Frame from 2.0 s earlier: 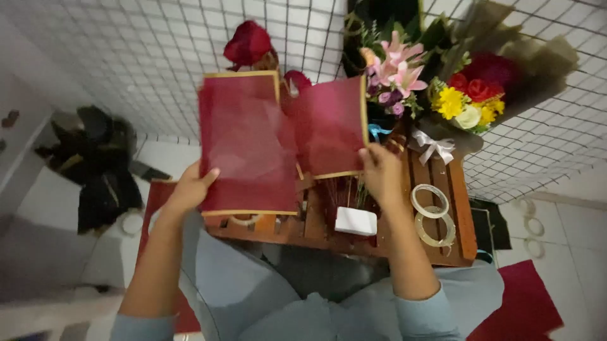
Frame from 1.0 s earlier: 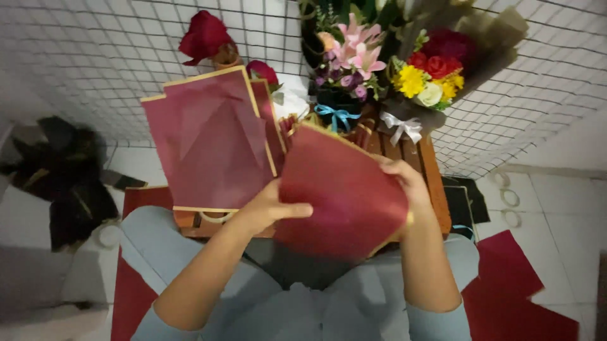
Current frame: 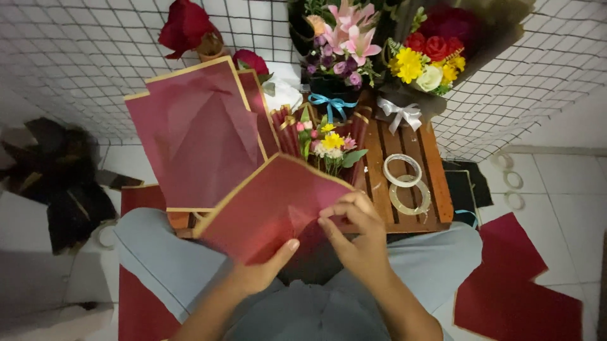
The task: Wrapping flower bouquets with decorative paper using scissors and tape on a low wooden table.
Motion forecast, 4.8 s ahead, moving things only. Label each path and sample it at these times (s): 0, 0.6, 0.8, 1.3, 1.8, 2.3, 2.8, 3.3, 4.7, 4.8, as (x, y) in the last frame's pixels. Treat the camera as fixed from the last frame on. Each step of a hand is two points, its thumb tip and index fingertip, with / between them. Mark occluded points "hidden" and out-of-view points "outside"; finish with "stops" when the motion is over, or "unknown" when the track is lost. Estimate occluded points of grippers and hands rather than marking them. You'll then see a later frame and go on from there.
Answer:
single maroon gold-edged wrapping sheet: (277, 208) (284, 237) (289, 236) (281, 238) (284, 237) (290, 216) (290, 217) (280, 228) (274, 232) (272, 233)
left hand: (290, 246)/(282, 238) (260, 209)/(272, 204) (267, 212)/(269, 212) (266, 207)/(268, 210) (265, 204)/(267, 205) (260, 201)/(257, 199) (257, 200)/(255, 199) (245, 205)/(243, 202) (239, 212)/(243, 209) (238, 213)/(242, 208)
right hand: (322, 222)/(323, 215) (326, 237)/(322, 235) (321, 244)/(318, 240) (326, 253)/(324, 252) (337, 269)/(337, 269) (315, 246)/(313, 218) (307, 231)/(309, 232) (445, 217)/(426, 219) (439, 211)/(445, 209) (439, 209)/(445, 211)

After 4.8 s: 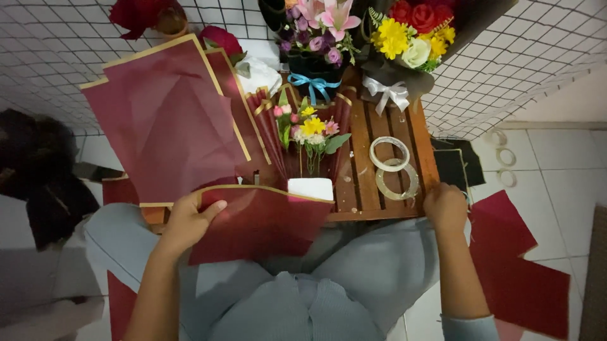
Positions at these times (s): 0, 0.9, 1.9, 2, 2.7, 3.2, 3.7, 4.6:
single maroon gold-edged wrapping sheet: (258, 224) (254, 225) (289, 246) (291, 249) (268, 206) (278, 187) (289, 162) (286, 189)
small maroon-wrapped bouquet with white foam base: (307, 144) (307, 144) (306, 148) (308, 149) (400, 154) stops
left hand: (221, 205)/(225, 199) (215, 206)/(219, 204) (285, 228)/(290, 222) (283, 234)/(288, 226) (263, 158)/(260, 160) (275, 145)/(272, 137) (239, 137)/(240, 130) (236, 229)/(237, 206)
right hand: (432, 191)/(438, 194) (414, 203)/(431, 171) (326, 195)/(330, 181) (330, 197)/(335, 186) (419, 191)/(439, 179) (312, 209)/(329, 173) (352, 161)/(356, 158) (323, 221)/(322, 215)

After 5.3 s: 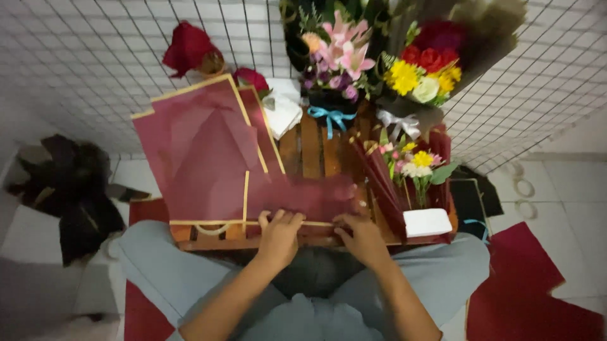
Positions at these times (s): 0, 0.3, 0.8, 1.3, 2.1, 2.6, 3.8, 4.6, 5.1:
single maroon gold-edged wrapping sheet: (302, 201) (300, 200) (298, 198) (298, 198) (304, 206) (316, 227) (323, 216) (324, 224) (326, 223)
left hand: (293, 229)/(303, 219) (296, 225)/(301, 223) (297, 228)/(300, 221) (296, 227)/(298, 219) (290, 236)/(295, 222) (264, 212)/(245, 194) (306, 221)/(276, 195) (280, 215)/(268, 188) (284, 216)/(273, 192)
right hand: (338, 229)/(334, 221) (336, 229)/(334, 221) (340, 226)/(334, 216) (343, 224)/(337, 218) (355, 230)/(349, 219) (365, 230)/(367, 226) (350, 223)/(359, 213) (355, 240)/(355, 231) (355, 241)/(353, 234)

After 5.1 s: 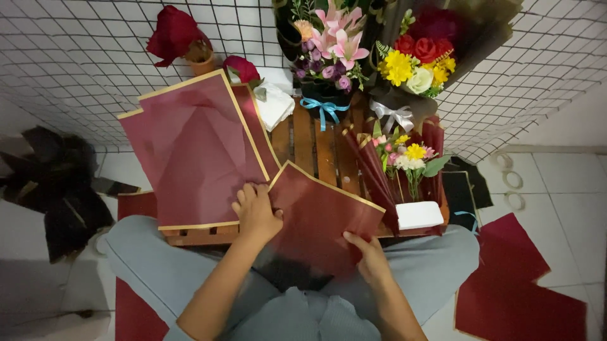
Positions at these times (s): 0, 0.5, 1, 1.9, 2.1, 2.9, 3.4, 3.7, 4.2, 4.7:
single maroon gold-edged wrapping sheet: (321, 218) (330, 213) (319, 210) (319, 217) (317, 218) (318, 220) (318, 217) (331, 203) (313, 206) (308, 228)
left hand: (277, 212)/(266, 188) (268, 202)/(266, 199) (279, 213)/(286, 205) (302, 229)/(306, 212) (299, 226)/(306, 212) (292, 223)/(300, 212) (282, 222)/(279, 210) (264, 214)/(269, 201) (305, 225)/(312, 211) (289, 227)/(292, 230)
right hand: (350, 236)/(348, 229) (361, 233)/(361, 225) (334, 220)/(334, 213) (318, 226)/(315, 226) (323, 222)/(330, 225) (338, 219)/(344, 219) (351, 219)/(353, 216) (367, 211)/(371, 210) (339, 228)/(329, 222) (334, 227)/(317, 217)

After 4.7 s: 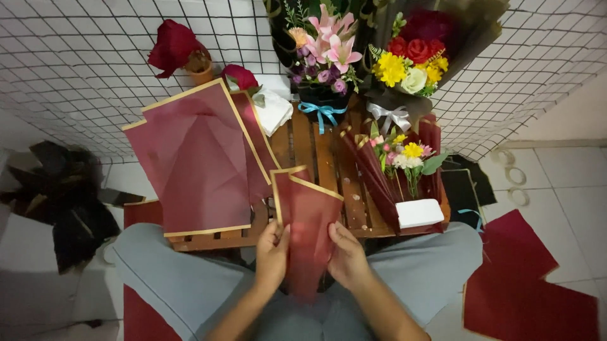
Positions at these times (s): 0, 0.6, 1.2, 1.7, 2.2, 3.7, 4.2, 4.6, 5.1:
single maroon gold-edged wrapping sheet: (307, 229) (312, 228) (306, 214) (301, 217) (304, 219) (293, 235) (287, 229) (286, 202) (265, 123)
pink lily bouquet in black wrap with blue ribbon: (325, 54) (325, 54) (325, 54) (325, 54) (325, 54) (325, 54) (325, 54) (325, 54) (312, 37)
left hand: (289, 230)/(292, 233) (273, 226)/(272, 231) (237, 219)/(246, 222) (251, 230)/(244, 227) (252, 230)/(251, 232) (290, 240)/(283, 216) (281, 235)/(274, 215) (280, 205)/(281, 189) (253, 121)/(248, 109)
right hand: (332, 227)/(316, 219) (351, 226)/(336, 215) (371, 208)/(368, 211) (362, 210)/(358, 217) (361, 213)/(355, 224) (308, 226)/(299, 219) (298, 238)/(299, 220) (299, 209)/(305, 191) (315, 120)/(337, 97)

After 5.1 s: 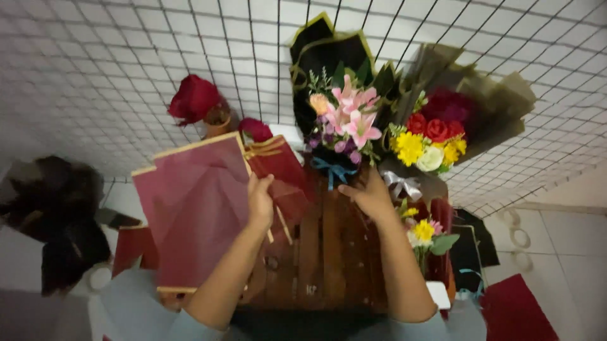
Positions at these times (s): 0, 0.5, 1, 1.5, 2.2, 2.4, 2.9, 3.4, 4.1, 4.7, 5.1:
single maroon gold-edged wrapping sheet: (282, 180) (304, 161) (281, 188) (258, 269) (290, 283) (294, 278) (309, 264) (281, 267) (288, 245) (297, 246) (294, 262)
pink lily bouquet in black wrap with blue ribbon: (341, 114) (340, 112) (334, 122) (345, 203) hidden hidden hidden hidden hidden hidden hidden
left hand: (270, 178)/(266, 165) (282, 150)/(283, 137) (261, 178)/(261, 165) (233, 245)/(242, 250) (271, 278)/(274, 251) (245, 277)/(275, 261) (272, 281)/(287, 268) (248, 272)/(270, 256) (257, 252)/(271, 243) (228, 257)/(244, 264) (209, 278)/(224, 284)
right hand: (334, 188)/(358, 164) (337, 165)/(353, 152) (332, 186)/(352, 161) (426, 298)/(421, 259) (314, 332)/(325, 267) (308, 302)/(314, 273) (313, 292)/(332, 247) (284, 293)/(299, 250) (275, 277)/(288, 248) (343, 249)/(347, 255) (358, 266)/(362, 265)

